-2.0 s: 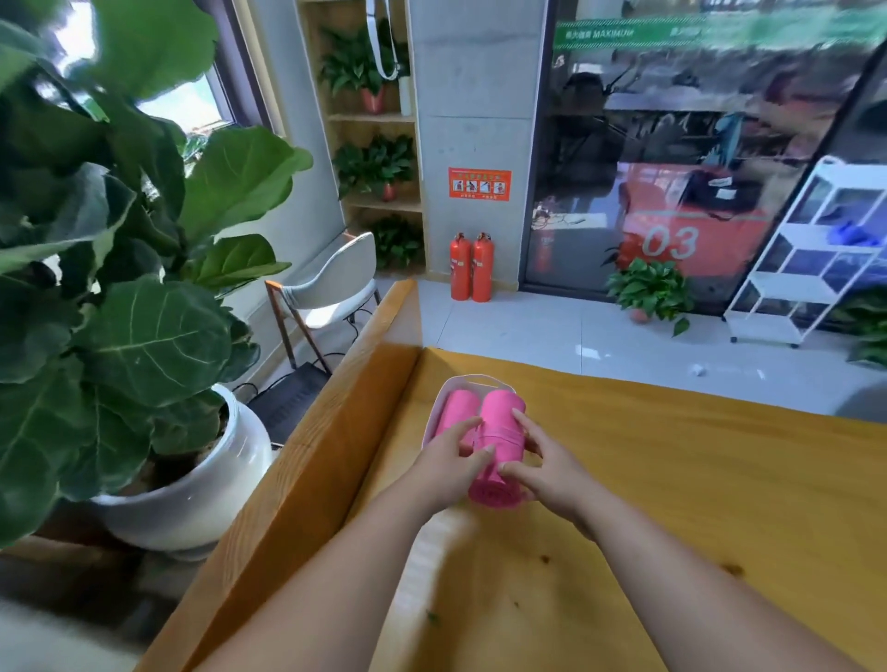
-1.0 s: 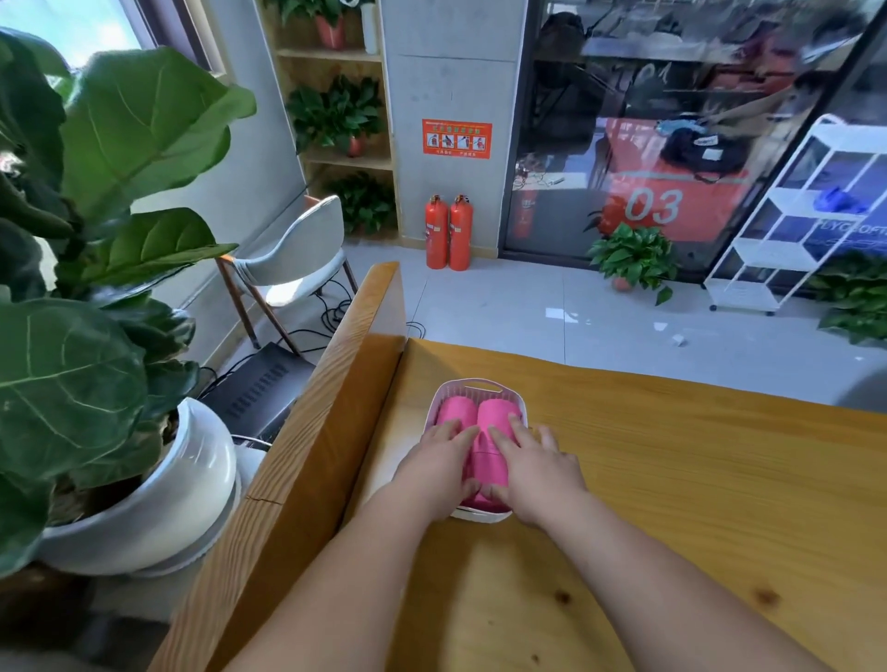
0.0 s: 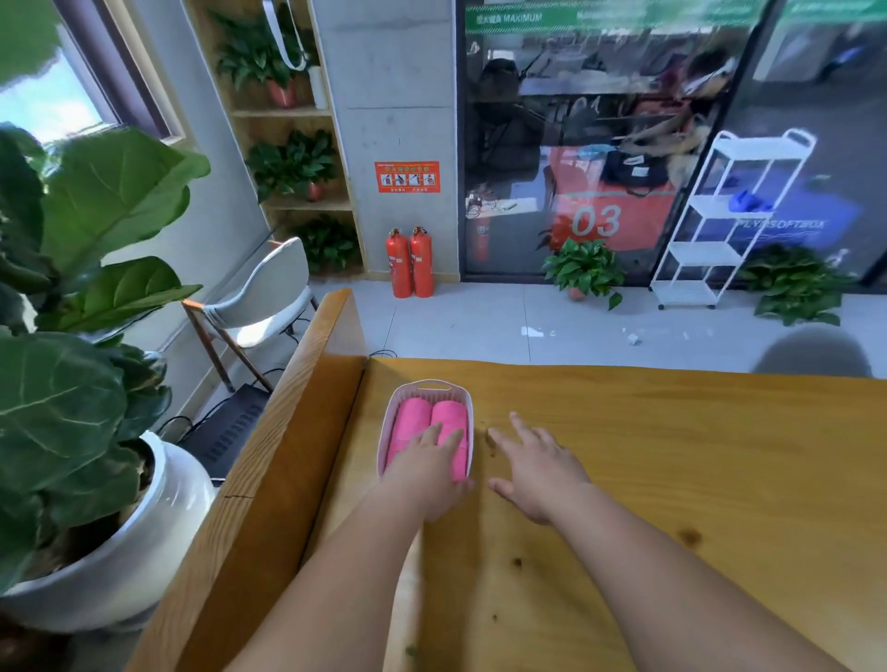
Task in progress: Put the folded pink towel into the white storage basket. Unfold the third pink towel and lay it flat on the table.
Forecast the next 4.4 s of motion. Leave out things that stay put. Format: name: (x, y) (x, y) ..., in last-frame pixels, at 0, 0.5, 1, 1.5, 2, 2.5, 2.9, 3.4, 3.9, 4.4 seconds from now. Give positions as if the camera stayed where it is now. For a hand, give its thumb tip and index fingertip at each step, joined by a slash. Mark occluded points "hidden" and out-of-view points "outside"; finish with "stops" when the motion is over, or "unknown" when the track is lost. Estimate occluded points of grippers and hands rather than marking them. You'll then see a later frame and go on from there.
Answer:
left hand: (472, 478)/(461, 422) (700, 560)/(682, 480) outside outside outside outside outside outside outside outside
right hand: (488, 477)/(492, 423) (722, 567)/(729, 498) outside outside unknown

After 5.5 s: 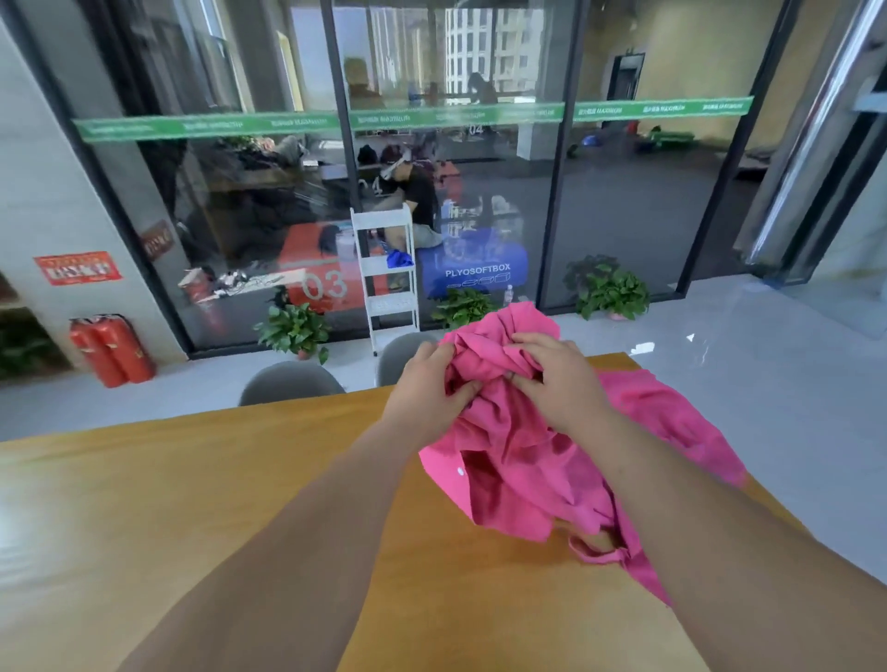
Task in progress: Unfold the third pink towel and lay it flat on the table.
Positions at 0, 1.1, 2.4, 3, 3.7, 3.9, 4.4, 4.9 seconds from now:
large pink towel: (506, 423) (265, 660) (252, 611) (246, 605) (183, 624) (186, 619) (214, 620) (232, 613)
left hand: (478, 381)/(460, 363) outside/(229, 592) (175, 541)/(180, 547) (219, 646)/(225, 572) (95, 621)/(151, 572) (119, 596)/(158, 546) (226, 589)/(231, 542) (255, 526)/(261, 486)
right hand: (509, 381)/(507, 352) (290, 662)/(277, 594) (305, 467)/(302, 472) (260, 597)/(265, 535) (213, 588)/(220, 591) (290, 496)/(295, 506) (325, 558)/(331, 510) (335, 541)/(343, 520)

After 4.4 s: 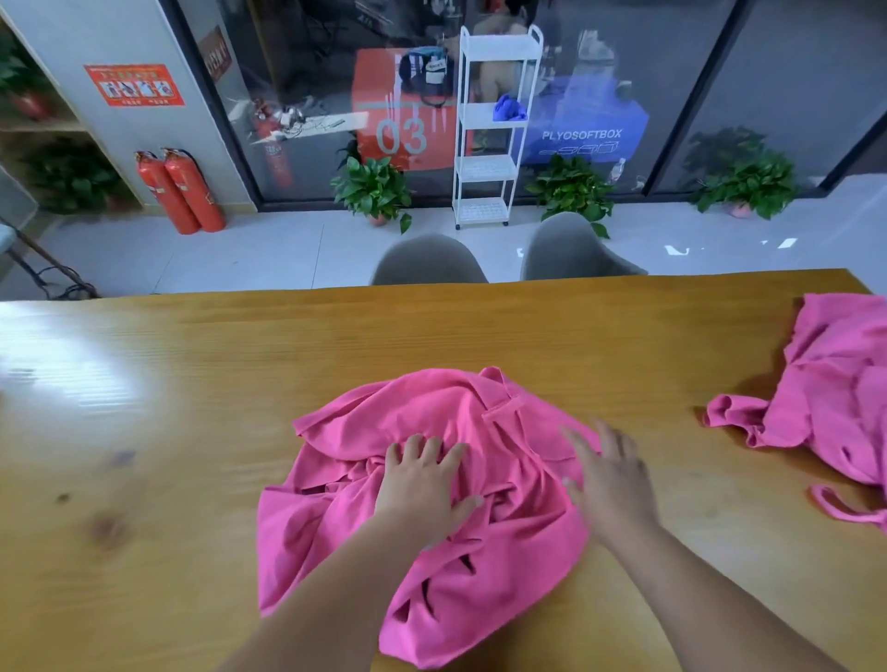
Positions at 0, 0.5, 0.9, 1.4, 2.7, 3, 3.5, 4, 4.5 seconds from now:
large pink towel: (430, 506) (455, 492) (473, 432) (486, 427) (515, 368) (502, 390) (494, 406) (508, 419) (516, 451)
left hand: (476, 495)/(459, 443) (479, 430)/(473, 386) (495, 403)/(486, 350) (526, 410)/(497, 359) (569, 396)/(543, 367) (505, 498)/(512, 440) (485, 528)/(519, 478) (514, 605)/(511, 560) (492, 631)/(488, 611)
right hand: (567, 476)/(567, 426) (560, 455)/(562, 433) (604, 292)/(600, 298) (553, 371)/(569, 354) (581, 409)/(600, 378) (594, 480)/(599, 438) (642, 478)/(628, 465) (592, 576)/(590, 517) (650, 609)/(635, 587)

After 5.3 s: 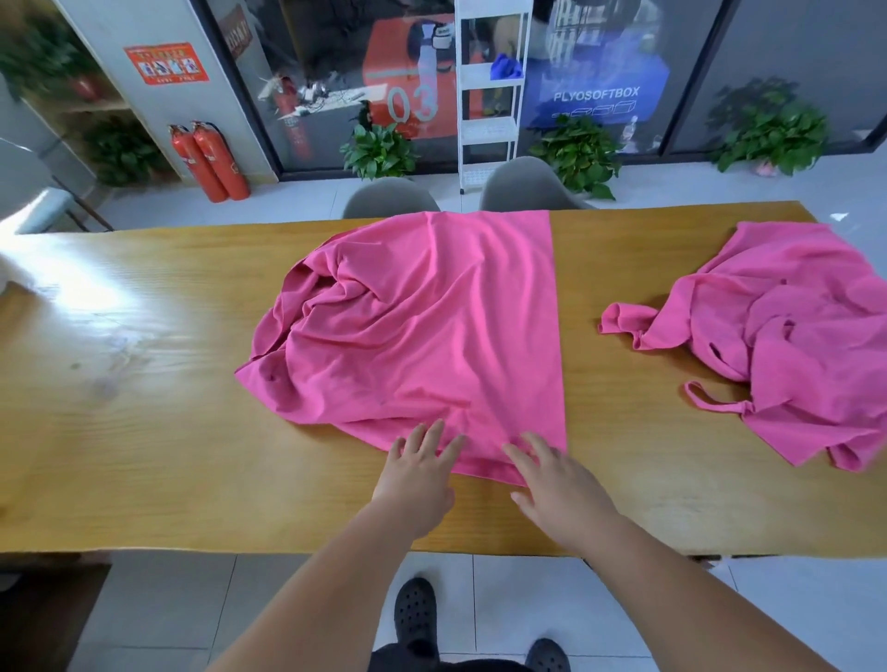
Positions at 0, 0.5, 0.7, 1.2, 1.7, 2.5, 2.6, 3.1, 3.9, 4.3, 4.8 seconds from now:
large pink towel: (423, 339) (441, 342) (448, 366) (481, 390) (482, 384) (488, 327) (497, 329) (498, 342) (524, 382) (511, 380) (472, 352)
crumpled pink towel: (783, 330) (783, 330) (783, 330) (783, 330) (783, 330) (827, 325) (844, 327) (846, 346) stops
left hand: (449, 483)/(459, 427) (491, 521)/(506, 477) (518, 543)/(521, 507) (547, 543)/(535, 519) (575, 455)/(572, 406) (628, 384)/(619, 323) (638, 383)/(627, 323) (635, 383)/(617, 335) (514, 489)/(487, 433) (422, 472)/(398, 422) (323, 417)/(313, 374)
right hand: (513, 489)/(506, 442) (555, 531)/(547, 493) (583, 534)/(588, 531) (610, 529)/(616, 513) (627, 441)/(621, 400) (702, 350)/(701, 325) (715, 353)/(715, 329) (688, 362)/(699, 335) (600, 478)/(609, 426) (488, 494)/(483, 437) (342, 443)/(339, 391)

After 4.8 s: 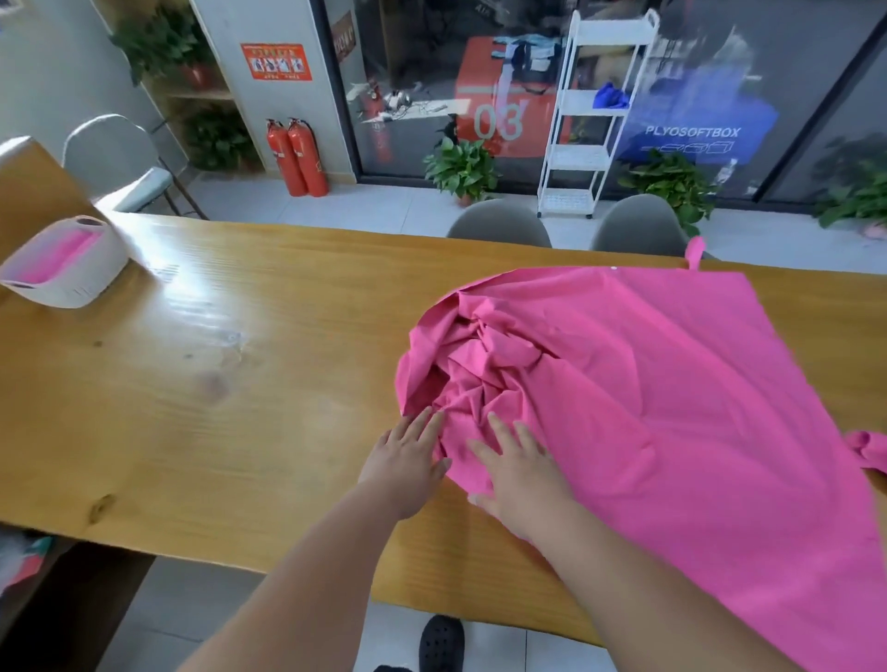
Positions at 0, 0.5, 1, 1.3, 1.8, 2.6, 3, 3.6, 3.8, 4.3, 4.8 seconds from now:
large pink towel: (631, 416) (601, 396) (598, 393) (591, 391) (578, 399) (549, 416) (531, 443) (529, 481) (503, 472) (384, 417) (318, 413)
left hand: (449, 456)/(439, 406) (388, 405)/(378, 371) (439, 437)/(443, 408) (356, 392)/(350, 372) (391, 394)/(390, 371) (280, 466)/(285, 405) (386, 570)/(410, 504) (324, 635)/(327, 588) (273, 609)/(276, 552) (166, 513)/(167, 466) (133, 459)/(140, 435)
right hand: (472, 492)/(470, 432) (557, 442)/(548, 434) (490, 460)/(502, 416) (504, 420)/(501, 403) (512, 380)/(519, 391) (495, 512)/(522, 435) (450, 549)/(444, 509) (462, 608)/(490, 530) (385, 598)/(388, 535) (267, 498)/(285, 435) (184, 502)/(230, 495)

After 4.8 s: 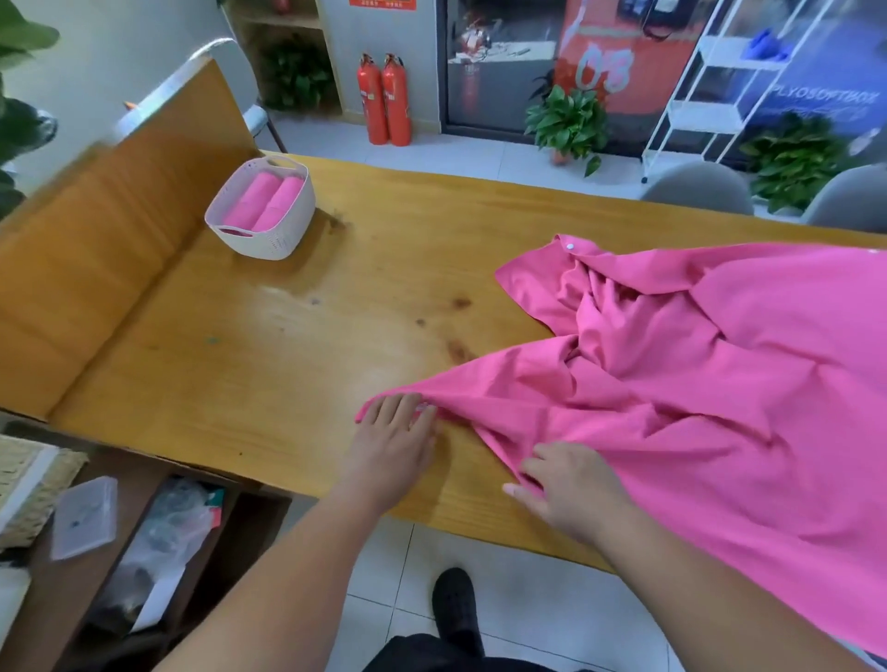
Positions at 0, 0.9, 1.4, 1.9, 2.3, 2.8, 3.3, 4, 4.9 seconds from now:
large pink towel: (679, 409) (653, 429) (669, 419) (687, 387) (639, 342) (559, 303) (503, 267) (485, 272) (503, 335)
left hand: (427, 438)/(426, 412) (438, 432)/(423, 435) (471, 415)/(466, 391) (530, 336)/(524, 301) (469, 278)/(457, 261) (409, 241)/(398, 229) (408, 222)/(397, 195) (384, 252)/(383, 230) (317, 412)/(322, 374)
right hand: (507, 491)/(530, 484) (498, 485)/(494, 438) (514, 440)/(521, 408) (560, 340)/(585, 309) (557, 288)/(579, 268) (508, 263)/(530, 236) (483, 222)/(511, 206) (465, 232)/(488, 219) (403, 422)/(428, 382)

